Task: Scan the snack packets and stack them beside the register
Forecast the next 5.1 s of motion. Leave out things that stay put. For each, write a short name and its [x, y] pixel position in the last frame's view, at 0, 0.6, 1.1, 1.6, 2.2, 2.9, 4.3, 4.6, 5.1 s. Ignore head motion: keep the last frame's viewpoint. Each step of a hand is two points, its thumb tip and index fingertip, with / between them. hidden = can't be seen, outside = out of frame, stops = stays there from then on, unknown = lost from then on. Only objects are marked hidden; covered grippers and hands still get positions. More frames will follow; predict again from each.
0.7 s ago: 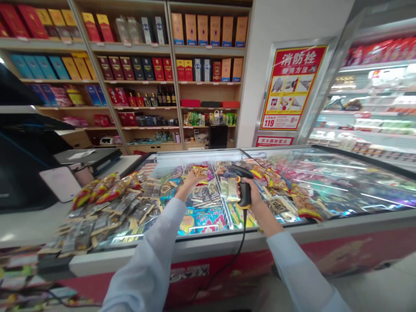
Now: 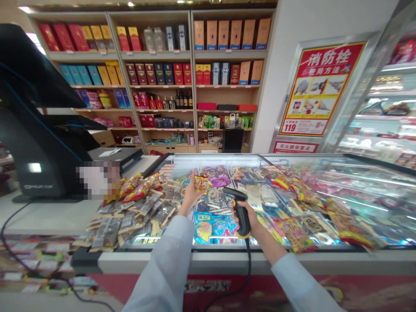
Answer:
black and yellow barcode scanner: [240, 212] [240, 213] [224, 214] [204, 224] [245, 208] [329, 210] [334, 213] [326, 205] [257, 198]
yellow and red snack packet: [201, 184] [201, 184] [162, 177] [165, 182] [165, 187] stops
yellow and red snack packet: [281, 183] [281, 183] [281, 183] [281, 183] [281, 183] [281, 183] hidden [262, 177] [217, 172]
left hand: [205, 191]/[193, 171] [206, 190]/[194, 171] [172, 183]/[167, 173] [172, 194]/[174, 185] [191, 183]/[190, 170] [273, 187]/[273, 177] unknown
right hand: [238, 203]/[235, 208] [238, 203]/[234, 210] [221, 204]/[217, 208] [201, 213]/[199, 218] [243, 197]/[239, 203] [328, 200]/[322, 202] [334, 205]/[327, 206] [326, 197]/[319, 199] [256, 190]/[253, 194]

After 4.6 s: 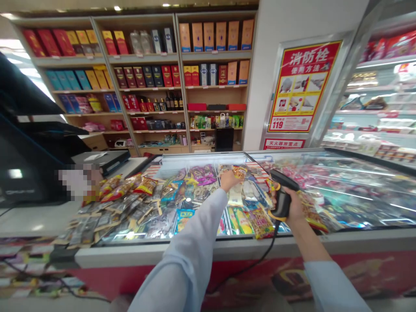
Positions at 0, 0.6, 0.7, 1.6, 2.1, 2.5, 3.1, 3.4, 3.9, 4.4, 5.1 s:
black and yellow barcode scanner: [283, 195] [224, 192] [212, 196] [199, 211] [200, 210] [202, 205] [176, 200] [177, 200] [176, 201] [176, 202] [184, 204]
yellow and red snack packet: [238, 173] [195, 170] [184, 173] [167, 181] [167, 182] [164, 182] [141, 193] [142, 197] [143, 203] [143, 206] [143, 207]
left hand: [243, 181]/[235, 174] [198, 178]/[191, 171] [186, 181]/[179, 172] [170, 189]/[159, 175] [169, 190]/[159, 176] [167, 189]/[154, 176] [143, 205]/[135, 190] [146, 206]/[145, 193] stops
right hand: [282, 188]/[278, 190] [223, 184]/[221, 188] [211, 189]/[208, 192] [198, 201]/[196, 209] [198, 201]/[197, 212] [200, 197]/[198, 203] [175, 192]/[174, 197] [177, 192]/[175, 197] [176, 194]/[174, 198] [175, 194]/[173, 200] [183, 197]/[181, 202]

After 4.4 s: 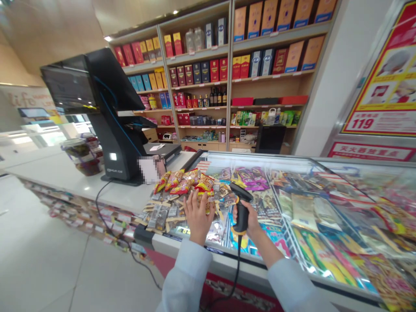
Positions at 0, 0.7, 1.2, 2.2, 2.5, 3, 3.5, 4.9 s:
black and yellow barcode scanner: [242, 209] [257, 216] [292, 242] outside outside outside outside [317, 257]
yellow and red snack packet: [387, 279] [387, 279] [387, 279] [390, 273] [386, 279] [376, 253] [316, 209] [248, 187]
left hand: [210, 203]/[207, 192] [212, 205]/[210, 194] [221, 210]/[218, 198] outside/[401, 254] outside/[415, 286] [390, 273]/[383, 250] [319, 202]/[328, 208] [254, 186]/[253, 184]
right hand: [240, 199]/[237, 205] [256, 207]/[252, 212] [294, 230]/[286, 229] outside outside outside outside [309, 238]/[304, 249]

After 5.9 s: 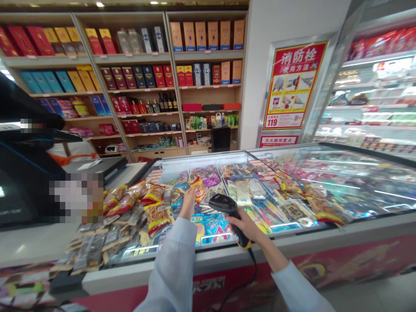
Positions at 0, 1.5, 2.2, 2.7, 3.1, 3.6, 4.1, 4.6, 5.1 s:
black and yellow barcode scanner: [234, 219] [233, 222] [233, 222] [233, 219] [232, 218] [228, 217] [229, 214] [195, 213] [188, 218]
yellow and red snack packet: hidden [200, 192] [194, 188] [190, 186] [188, 183] [187, 182] [189, 179] [137, 187] [136, 201]
right hand: [226, 218]/[228, 219] [224, 220]/[226, 221] [226, 215]/[227, 217] [229, 208]/[228, 218] [227, 207]/[224, 214] [223, 205]/[221, 211] [224, 205]/[224, 213] [191, 203]/[190, 210] [186, 208]/[185, 217]

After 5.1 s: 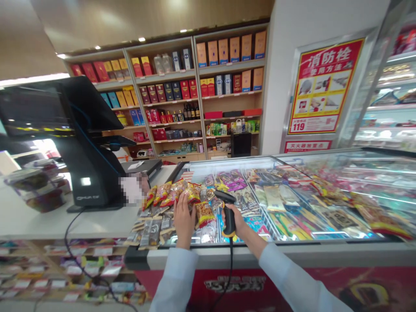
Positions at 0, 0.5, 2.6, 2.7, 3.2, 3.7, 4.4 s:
black and yellow barcode scanner: [228, 213] [227, 213] [385, 214] [380, 211] [317, 198] [291, 208] [279, 194]
clear packet of dark snack: hidden hidden [330, 211] [321, 199] [261, 169] [237, 170] [223, 159]
left hand: [196, 205]/[190, 196] [192, 205]/[184, 195] [334, 220]/[327, 210] [324, 205]/[317, 199] [256, 173]/[262, 172] [234, 174]/[238, 170] [221, 164]/[223, 161]
right hand: [226, 204]/[225, 212] [225, 204]/[224, 211] [380, 203]/[376, 210] [375, 201]/[373, 207] [312, 190]/[311, 199] [286, 198]/[281, 201] [275, 186]/[273, 193]

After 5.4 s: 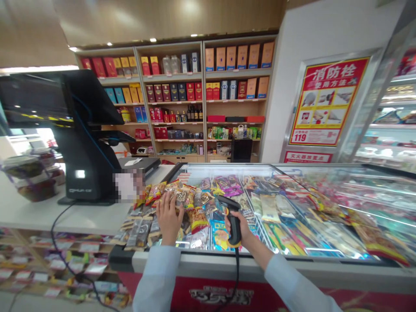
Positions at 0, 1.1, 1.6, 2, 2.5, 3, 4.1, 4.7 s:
black and yellow barcode scanner: [233, 221] [280, 203] [381, 209] outside [414, 235] [404, 220] [291, 232] [291, 232]
yellow and red snack packet: [334, 203] [334, 203] [334, 203] [327, 201] [328, 204] [315, 195] [245, 196] [243, 196]
left hand: [180, 206]/[177, 195] [213, 185]/[208, 170] [289, 184]/[282, 172] [328, 207]/[317, 188] [331, 214]/[332, 203] [313, 191]/[313, 191] [240, 194]/[241, 195] [240, 194]/[240, 194]
right hand: [231, 212]/[229, 224] [279, 196]/[274, 200] [378, 201]/[373, 207] outside/[410, 221] [412, 225]/[403, 227] [399, 211]/[390, 214] [287, 220]/[283, 227] [287, 220]/[281, 223]

